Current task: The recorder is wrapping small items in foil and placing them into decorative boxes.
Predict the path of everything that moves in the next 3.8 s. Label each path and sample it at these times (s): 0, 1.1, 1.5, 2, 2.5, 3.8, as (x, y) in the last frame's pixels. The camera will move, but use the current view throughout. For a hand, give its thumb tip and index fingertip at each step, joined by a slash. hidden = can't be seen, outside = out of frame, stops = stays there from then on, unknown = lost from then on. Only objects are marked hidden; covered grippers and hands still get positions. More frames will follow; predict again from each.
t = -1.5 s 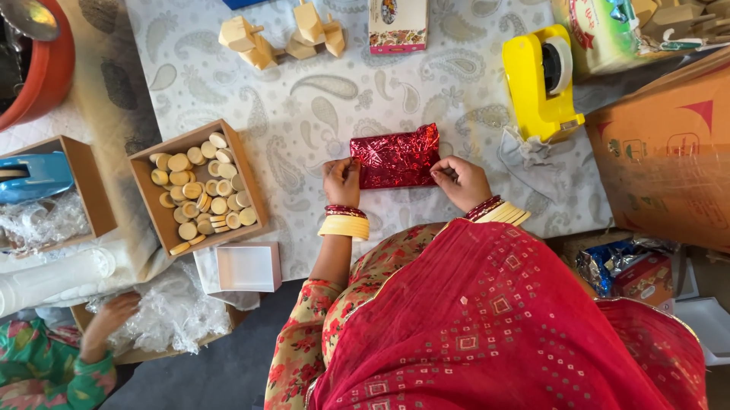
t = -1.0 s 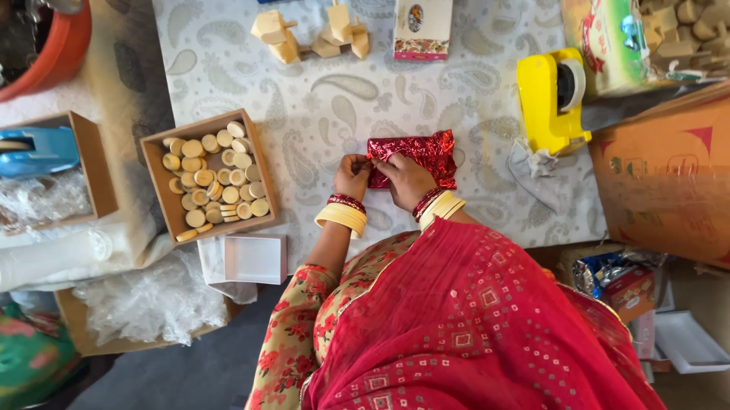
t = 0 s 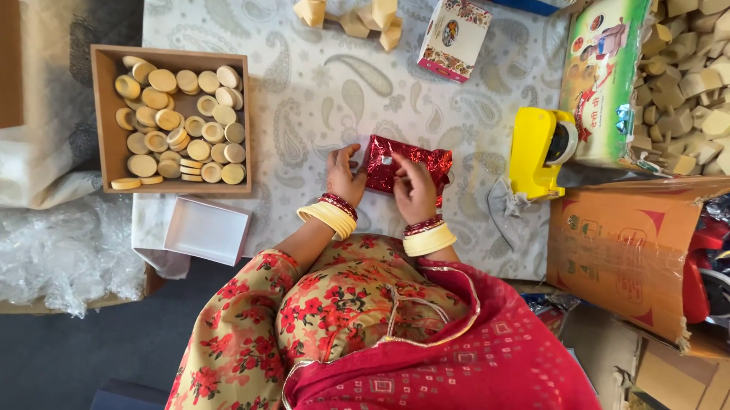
red foil-wrapped box: (405, 169) (408, 172) (405, 170) (400, 169) (406, 175) (377, 174)
left hand: (364, 166)/(360, 148) (370, 164)/(370, 160) (367, 161)/(361, 161) (363, 155)/(355, 149) (367, 156)/(362, 154) (371, 158)/(363, 159)
right hand: (399, 183)/(393, 156) (558, 178)/(563, 180) (566, 183)/(587, 178) (548, 201)/(561, 196) (480, 188)/(494, 176) (387, 161)/(369, 107)

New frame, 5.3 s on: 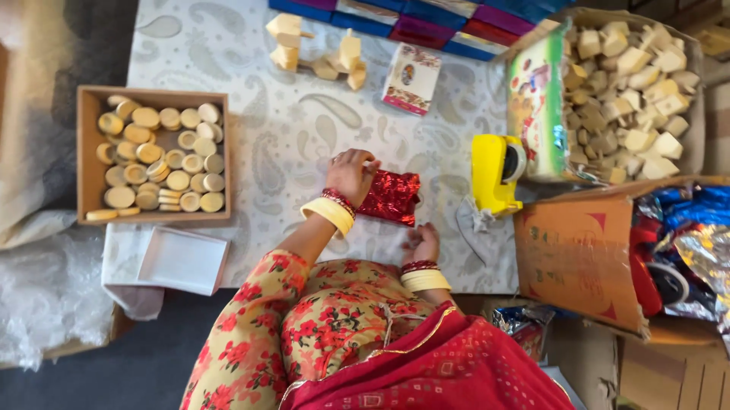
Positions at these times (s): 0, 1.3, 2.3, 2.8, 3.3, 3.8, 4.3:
red foil-wrapped box: (386, 196) (388, 200) (388, 212) (385, 211) stops
left hand: (374, 162)/(368, 160) (397, 216)/(389, 179) (378, 200)/(376, 181) (354, 178)/(357, 170) (377, 214)/(386, 197) (379, 213)/(383, 201) (381, 217)/(382, 203)
right hand: (424, 227)/(425, 222) (406, 197)/(408, 197) (395, 215)/(403, 198) (398, 215)/(407, 200) (397, 216)/(404, 199) (392, 211)/(398, 197) (394, 200)/(391, 196)

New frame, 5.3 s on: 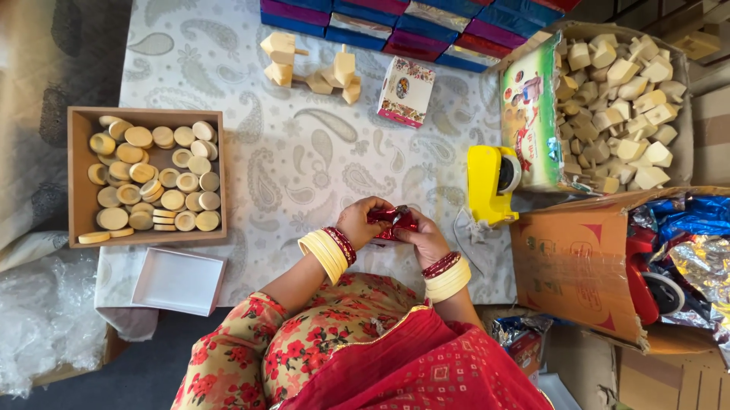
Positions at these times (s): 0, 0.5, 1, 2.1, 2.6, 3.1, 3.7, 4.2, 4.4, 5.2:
red foil-wrapped box: (390, 222) (383, 215) (379, 208) (385, 204) (382, 204) (369, 180) (365, 181) (362, 179) (371, 177) (374, 178)
left hand: (386, 225)/(390, 209) (371, 214)/(382, 203) (374, 219)/(375, 200) (373, 216)/(372, 209) (378, 216)/(374, 186) (368, 192)/(356, 169) (363, 191)/(353, 170) (363, 193)/(350, 170) (371, 191)/(359, 168) (373, 192)/(362, 167)
right hand: (397, 233)/(395, 214) (391, 217)/(393, 210) (387, 208)/(388, 201) (390, 214)/(394, 186) (395, 217)/(401, 185) (515, 198)/(520, 198) (517, 208)/(519, 206) (492, 213)/(494, 212) (494, 233)/(495, 238) (388, 187)/(403, 176)

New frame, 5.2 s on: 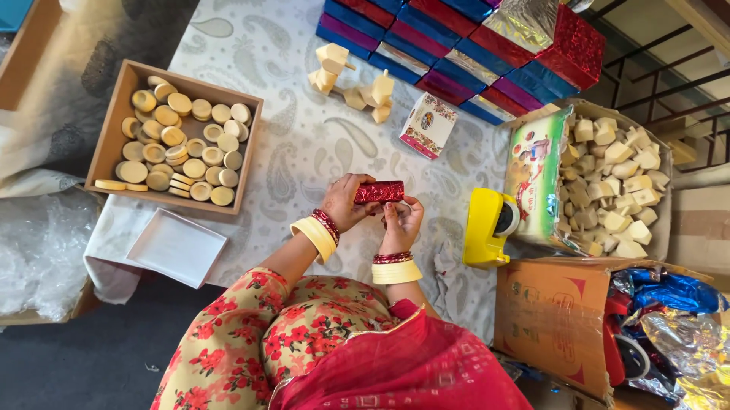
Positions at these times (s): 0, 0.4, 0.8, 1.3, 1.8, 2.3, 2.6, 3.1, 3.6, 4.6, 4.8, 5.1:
red foil-wrapped box: (379, 192) (378, 198) (380, 193) (381, 191) (380, 193) (380, 192) (379, 196) (378, 214) (372, 215) (520, 76) (557, 6) outside
left hand: (375, 206)/(370, 179) (374, 213)/(374, 192) (372, 212)/(384, 200) (373, 206)/(376, 187) (372, 208)/(375, 188) (371, 205)/(375, 184) (374, 211)/(371, 180) (338, 187)/(337, 166) (359, 209)/(342, 187) (354, 192)/(342, 166) stops
right hand: (389, 204)/(404, 198) (403, 213)/(410, 197) (389, 212)/(399, 204) (388, 211)/(401, 204) (381, 205)/(394, 206) (376, 204)/(410, 188) (371, 214)/(392, 189) (374, 231)/(378, 219) (386, 225)/(401, 207) (531, 118)/(544, 107) (585, 42)/(592, 32) (544, 40)/(581, 6)

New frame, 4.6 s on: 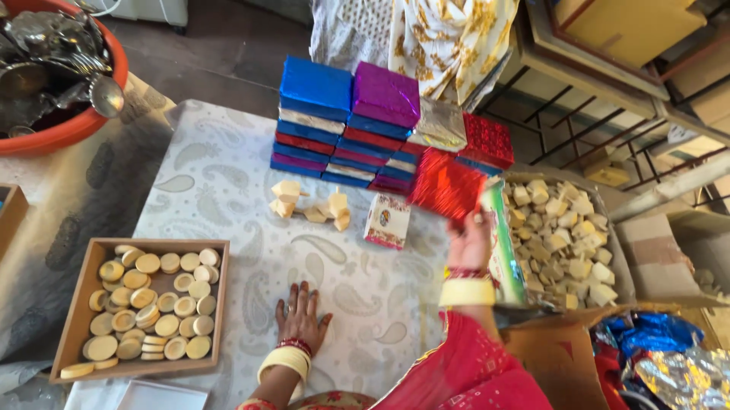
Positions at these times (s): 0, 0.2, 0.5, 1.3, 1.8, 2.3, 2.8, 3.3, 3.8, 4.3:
red foil-wrapped box: (447, 186) (459, 125) (450, 115) (449, 113) (440, 109) stops
small white floral box: (388, 220) (388, 220) (388, 220) (388, 220) (388, 220) (388, 220) (388, 220) (385, 215) (402, 325) (379, 328)
left hand: (330, 315)/(314, 290) (330, 315)/(315, 292) (331, 313)/(318, 293) (333, 306)/(318, 285) (329, 305)/(314, 282) (311, 310)/(298, 288) (382, 272)/(360, 248) (387, 243)/(366, 214) (381, 353)/(393, 311) (363, 339)/(356, 306)
right hand: (470, 214)/(478, 202) (492, 144)/(495, 134) (460, 147)/(478, 119) (462, 148)/(480, 120) (406, 283)/(413, 267) (429, 372)/(446, 360) (428, 378)/(442, 361) (430, 378)/(444, 361) (430, 373)/(443, 356) (507, 369)/(514, 354)

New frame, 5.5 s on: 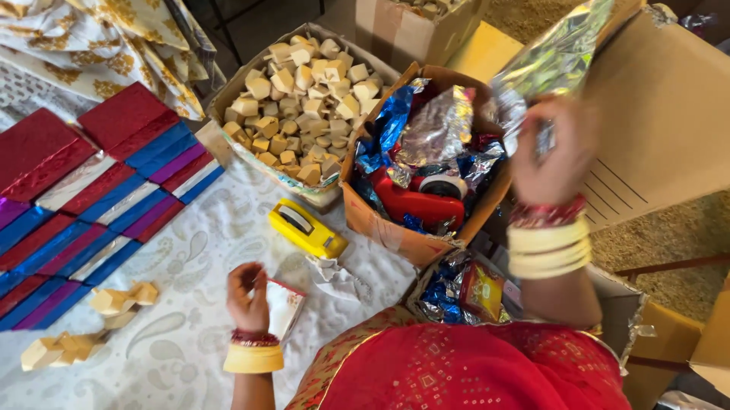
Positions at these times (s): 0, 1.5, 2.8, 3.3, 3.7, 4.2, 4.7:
blue and silver foil sheet: (550, 66) (232, 343) (219, 341) (225, 365) (235, 363) (224, 366) outside
left hand: (261, 275)/(254, 267) (221, 356)/(227, 335) (221, 375)/(222, 367) (221, 372)/(223, 364) (234, 370)/(237, 369) (215, 384)/(215, 374) outside/(195, 404)
right hand: (529, 127)/(528, 122) (265, 365)/(240, 365) (262, 332)/(250, 328) (249, 375)/(236, 366) (234, 341)/(212, 330) (301, 328)/(267, 333) (267, 324)/(257, 325)

